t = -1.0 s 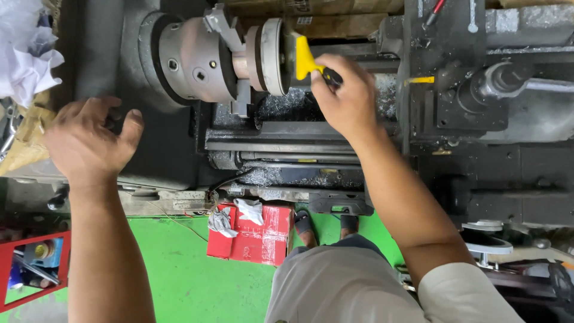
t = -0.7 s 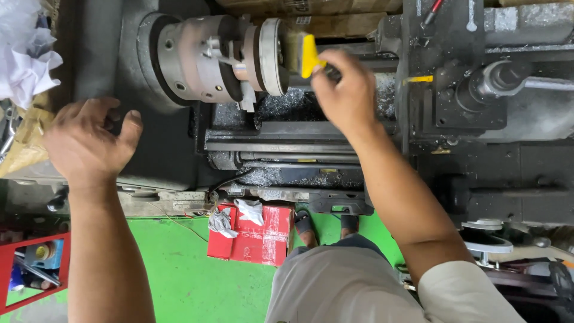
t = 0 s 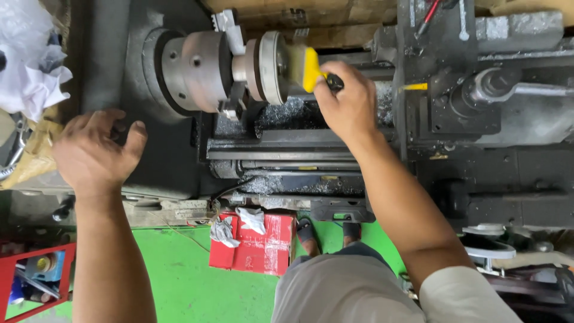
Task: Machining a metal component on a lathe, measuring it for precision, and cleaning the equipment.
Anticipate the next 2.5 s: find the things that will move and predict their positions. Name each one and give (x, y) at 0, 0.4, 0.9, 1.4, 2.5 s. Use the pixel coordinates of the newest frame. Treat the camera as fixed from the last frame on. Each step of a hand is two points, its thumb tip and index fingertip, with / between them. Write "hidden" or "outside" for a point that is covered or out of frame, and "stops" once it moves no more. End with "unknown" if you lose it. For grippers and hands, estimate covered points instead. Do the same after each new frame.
yellow paintbrush with black grip: (312, 71) (330, 73) (327, 58) (333, 71) (342, 60)
right hand: (320, 78)/(320, 70) (338, 76)/(338, 70) (335, 73)/(335, 65) (348, 78)/(349, 71) (354, 81)/(357, 71)

